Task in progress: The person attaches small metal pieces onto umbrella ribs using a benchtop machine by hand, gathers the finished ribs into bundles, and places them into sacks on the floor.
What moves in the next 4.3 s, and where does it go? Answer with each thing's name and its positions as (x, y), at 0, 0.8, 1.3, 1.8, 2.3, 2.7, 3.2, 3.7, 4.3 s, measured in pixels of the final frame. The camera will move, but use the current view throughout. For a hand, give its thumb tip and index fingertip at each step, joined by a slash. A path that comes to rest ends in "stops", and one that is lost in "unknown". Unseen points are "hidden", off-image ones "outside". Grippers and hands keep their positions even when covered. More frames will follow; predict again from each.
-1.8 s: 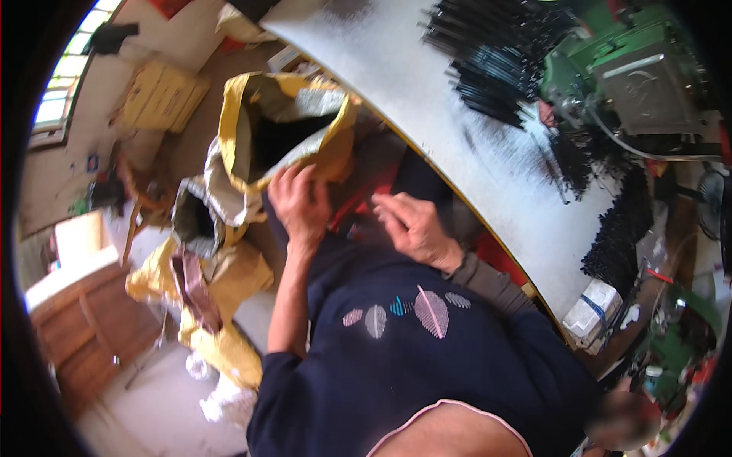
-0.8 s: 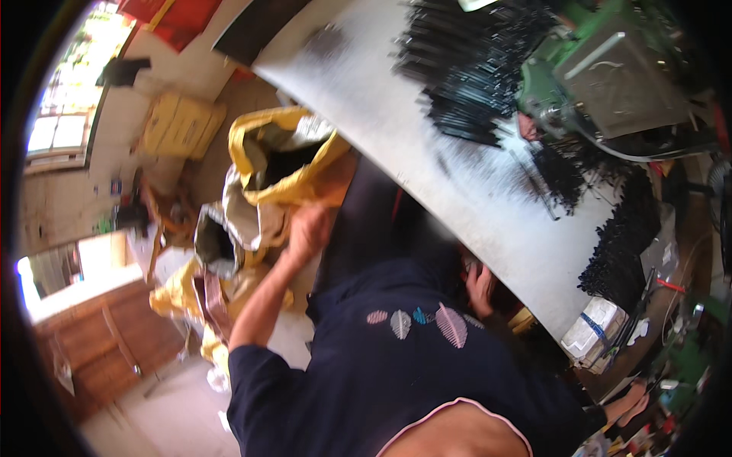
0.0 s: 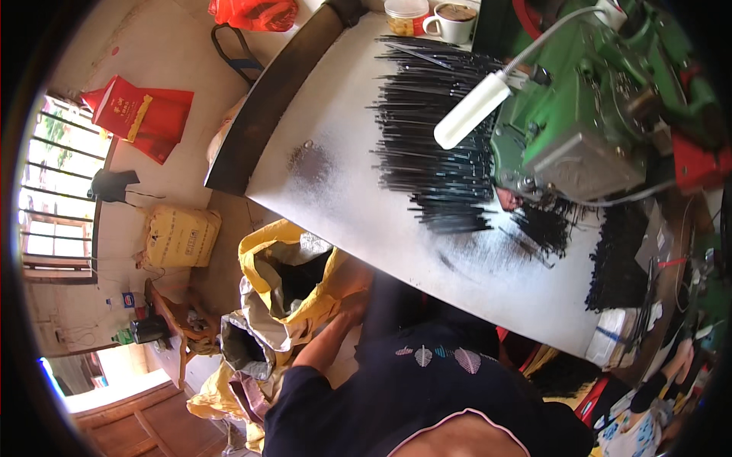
bundle of black umbrella ribs: (440, 63) (440, 63) (440, 63) (440, 63) (456, 62) (459, 66) (457, 69) (451, 71) (304, 64)
left hand: (376, 306)/(377, 303) (346, 320)/(346, 317) (373, 294)/(376, 298) (459, 66)/(446, 49) (466, 85)/(456, 56) (468, 87)/(462, 62) (457, 95)/(455, 72) (458, 94)/(465, 71) (346, 89)/(334, 73)
right hand: (498, 274)/(502, 268) (484, 343)/(480, 338) (506, 342)/(510, 333) (522, 324)/(525, 316) (519, 328)/(521, 320) (515, 331)/(517, 325) (512, 335)/(512, 330) (504, 342)/(504, 339) (486, 345)/(485, 343)

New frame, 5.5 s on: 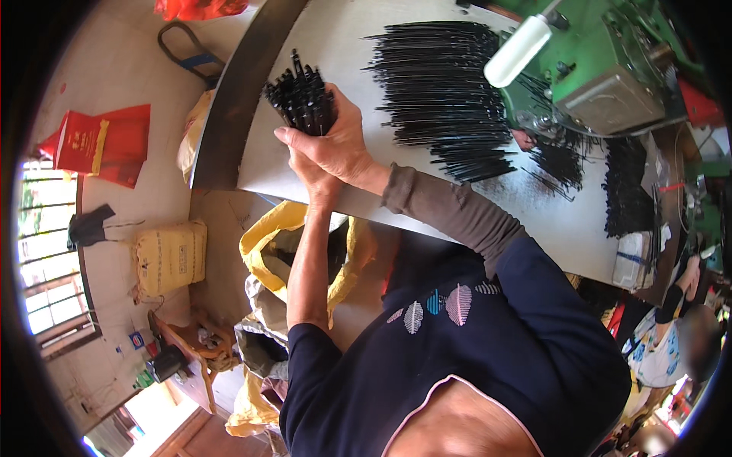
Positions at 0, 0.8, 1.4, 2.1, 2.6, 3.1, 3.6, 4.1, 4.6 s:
yellow woven sack: (300, 257) (300, 257) (300, 257) (300, 257) (300, 257) (325, 250) (307, 251) (337, 251) (342, 254)
bundle of black umbrella ribs: (307, 109) (437, 80) (442, 94) hidden hidden hidden hidden hidden hidden
left hand: (339, 130)/(308, 120) (412, 112)/(430, 63) (421, 134)/(412, 87) outside (242, 342)/(237, 323) (303, 235)/(304, 228) (256, 225)/(255, 209) (318, 280)/(318, 280) (343, 269)/(340, 266)
right hand: (284, 130)/(300, 102) (461, 185)/(449, 179) (501, 246)/(493, 233) unknown

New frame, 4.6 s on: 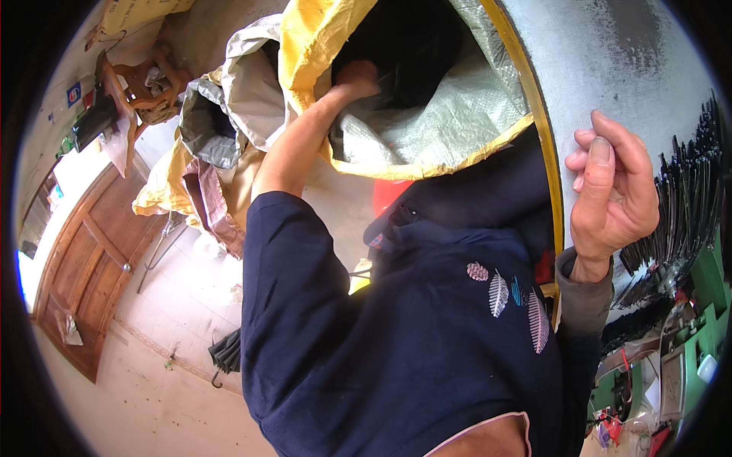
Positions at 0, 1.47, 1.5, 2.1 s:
left hand: (374, 89)/(372, 82) (387, 77)/(377, 58) (384, 65)/(372, 50) (446, 43)/(444, 33)

